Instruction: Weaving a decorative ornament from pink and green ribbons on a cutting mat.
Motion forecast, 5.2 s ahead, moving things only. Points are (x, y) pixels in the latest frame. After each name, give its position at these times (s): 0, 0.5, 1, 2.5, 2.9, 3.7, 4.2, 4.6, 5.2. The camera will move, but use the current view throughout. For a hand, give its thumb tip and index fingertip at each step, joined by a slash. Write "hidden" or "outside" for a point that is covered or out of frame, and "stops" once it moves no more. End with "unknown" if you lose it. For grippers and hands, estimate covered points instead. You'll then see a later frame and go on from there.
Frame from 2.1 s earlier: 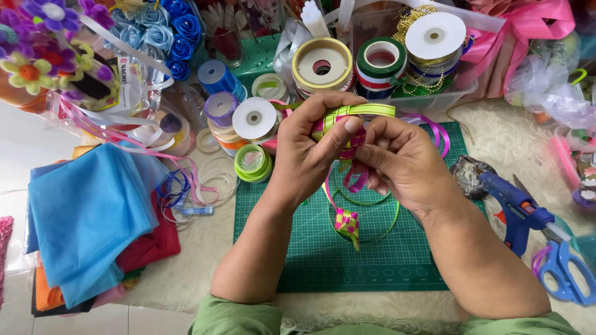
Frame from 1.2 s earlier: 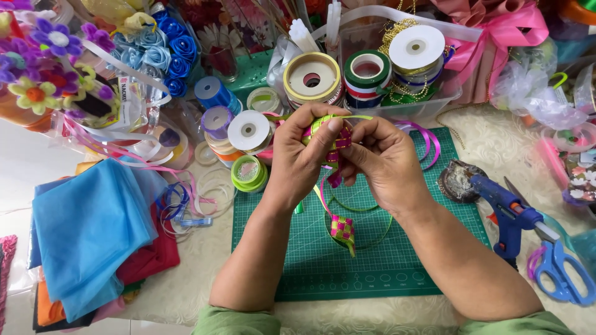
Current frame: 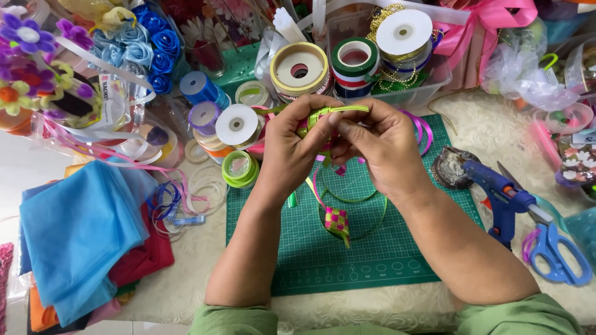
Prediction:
large pink and green woven ribbon ornament: (324, 130) (345, 161) (349, 164) (314, 125) (334, 117) (326, 130) stops
left hand: (338, 112)/(341, 102) (354, 126)/(365, 137) (363, 146)/(376, 146) (312, 126)/(315, 96) (314, 109)/(325, 93) (328, 117)/(337, 90) (330, 129)/(338, 95) (332, 125)/(340, 96) (327, 118)/(331, 94)
right hand: (337, 123)/(339, 119) (376, 100)/(384, 96) (391, 85)/(396, 76) (327, 145)/(339, 130) (337, 129)/(353, 122) (341, 137)/(346, 125) (343, 137)/(339, 129) (338, 121)/(345, 130) (342, 135)/(343, 129)

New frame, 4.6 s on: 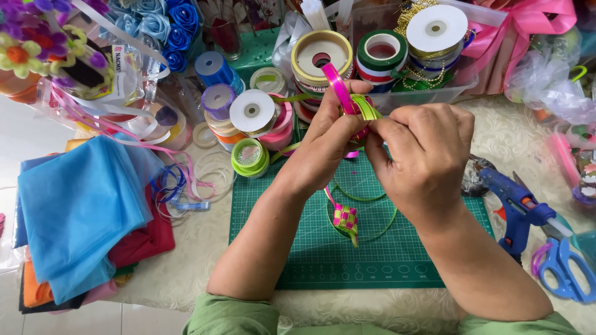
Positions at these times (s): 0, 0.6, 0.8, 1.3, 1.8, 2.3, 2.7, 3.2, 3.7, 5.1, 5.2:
large pink and green woven ribbon ornament: (359, 119) (356, 119) (346, 114) (353, 123) (372, 133) (363, 130) (363, 137) (365, 130) (363, 137) (364, 142) (367, 144)
left hand: (358, 118)/(369, 89) (353, 110)/(359, 86) (342, 103)/(349, 80) (351, 114)/(358, 88) (374, 130)/(383, 105) (366, 124)/(375, 102) (364, 133)/(382, 103) (375, 155)/(386, 108) (372, 157)/(387, 103) (356, 99)/(382, 88) (360, 99)/(387, 99)
right hand: (368, 114)/(375, 124) (371, 129)/(374, 122) (390, 124)/(382, 109) (378, 141)/(390, 120) (399, 116)/(417, 104) (380, 128)/(398, 111) (373, 150)/(384, 117) (374, 142)/(389, 108) (376, 133)/(382, 109) (378, 120)/(380, 120) (375, 121)/(378, 120)

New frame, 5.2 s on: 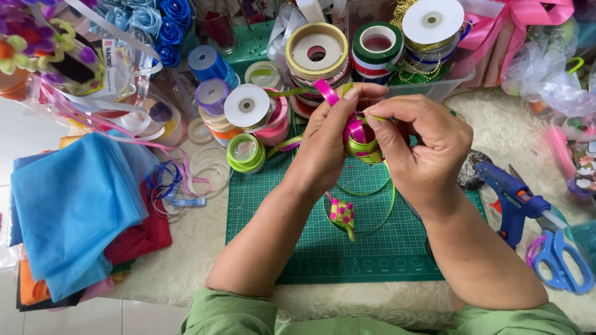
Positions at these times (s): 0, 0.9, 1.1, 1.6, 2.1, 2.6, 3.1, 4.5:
large pink and green woven ribbon ornament: (362, 138) (345, 131) (345, 132) (352, 147) (347, 141) (351, 148) (344, 141) (332, 116)
left hand: (355, 92)/(383, 92) (326, 78)/(343, 105) (333, 78)/(350, 111) (350, 91)/(355, 125) (338, 84)/(347, 116) (348, 88)/(355, 125) (338, 84)/(348, 116) (297, 70)/(327, 99)
right hand: (371, 114)/(374, 112) (362, 138)/(356, 127) (352, 153)/(353, 133) (351, 167)/(374, 164) (382, 129)/(368, 141) (370, 137)/(368, 135) (368, 138)/(364, 130) (353, 136)/(353, 126)

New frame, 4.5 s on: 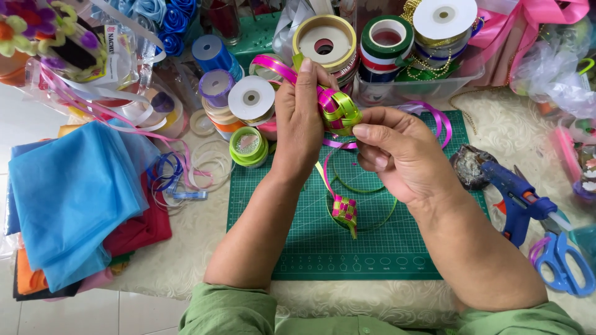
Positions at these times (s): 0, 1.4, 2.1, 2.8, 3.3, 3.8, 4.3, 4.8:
large pink and green woven ribbon ornament: (338, 112) (343, 116) (333, 101) (340, 105) (350, 121) (354, 168) (366, 108) (345, 102)
left hand: (305, 62)/(334, 94) (304, 80)/(332, 97) (272, 61)/(318, 52) (291, 59)/(337, 62) (177, 47)/(120, 20) (375, 132)/(396, 156) (348, 73)/(361, 84) (312, 109)/(322, 105)
right hand: (359, 132)/(359, 122) (359, 126)/(360, 130) (378, 115)/(402, 110) (379, 114)/(407, 109) (399, 101)/(398, 110) (398, 139)/(406, 149) (432, 84)/(436, 79) (354, 129)/(367, 112)

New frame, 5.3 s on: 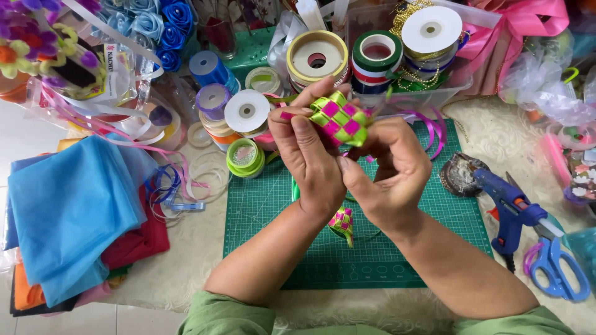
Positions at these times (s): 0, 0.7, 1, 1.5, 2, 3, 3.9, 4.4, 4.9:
large pink and green woven ribbon ornament: (341, 120) (344, 122) (342, 118) (346, 115) (371, 128) (371, 104) (387, 97) stops
left hand: (300, 118)/(308, 119) (315, 118)/(319, 117) (306, 105)/(314, 105) (299, 93)/(245, 50) (385, 145)/(378, 91) (352, 129)/(357, 50) (381, 126)/(370, 82) (379, 126)/(372, 82) (375, 119)/(374, 90)
right hand: (342, 156)/(357, 141) (368, 138)/(361, 137) (365, 134)/(362, 144) (361, 129)/(365, 134) (373, 129)/(383, 140) (378, 124)/(384, 127) (396, 120)/(395, 124) (396, 120)/(396, 126) (389, 127)/(392, 124)

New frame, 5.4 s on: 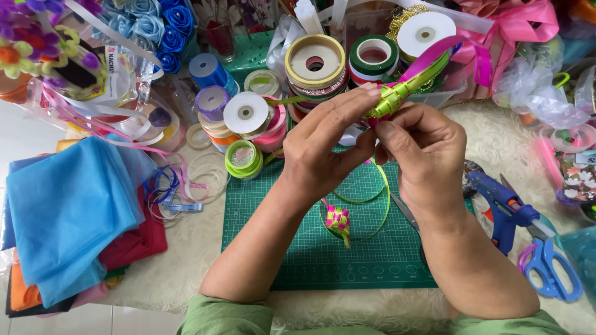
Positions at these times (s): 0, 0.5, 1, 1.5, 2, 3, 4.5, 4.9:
large pink and green woven ribbon ornament: (386, 102) (383, 105) (387, 106) (363, 97) (376, 101) (381, 106) (354, 162) (359, 145)
left hand: (373, 123)/(374, 97) (373, 123)/(371, 104) (377, 129)/(376, 110) (345, 108)/(340, 92) (356, 115)/(355, 102) (355, 116)/(360, 103) (345, 150)/(358, 126) (349, 138)/(338, 109)
right hand: (382, 126)/(386, 133) (386, 137)/(387, 148) (390, 134)/(393, 149) (357, 131)/(381, 119) (366, 133)/(385, 133) (378, 134)/(385, 146) (370, 158)/(355, 137) (373, 145)/(367, 126)

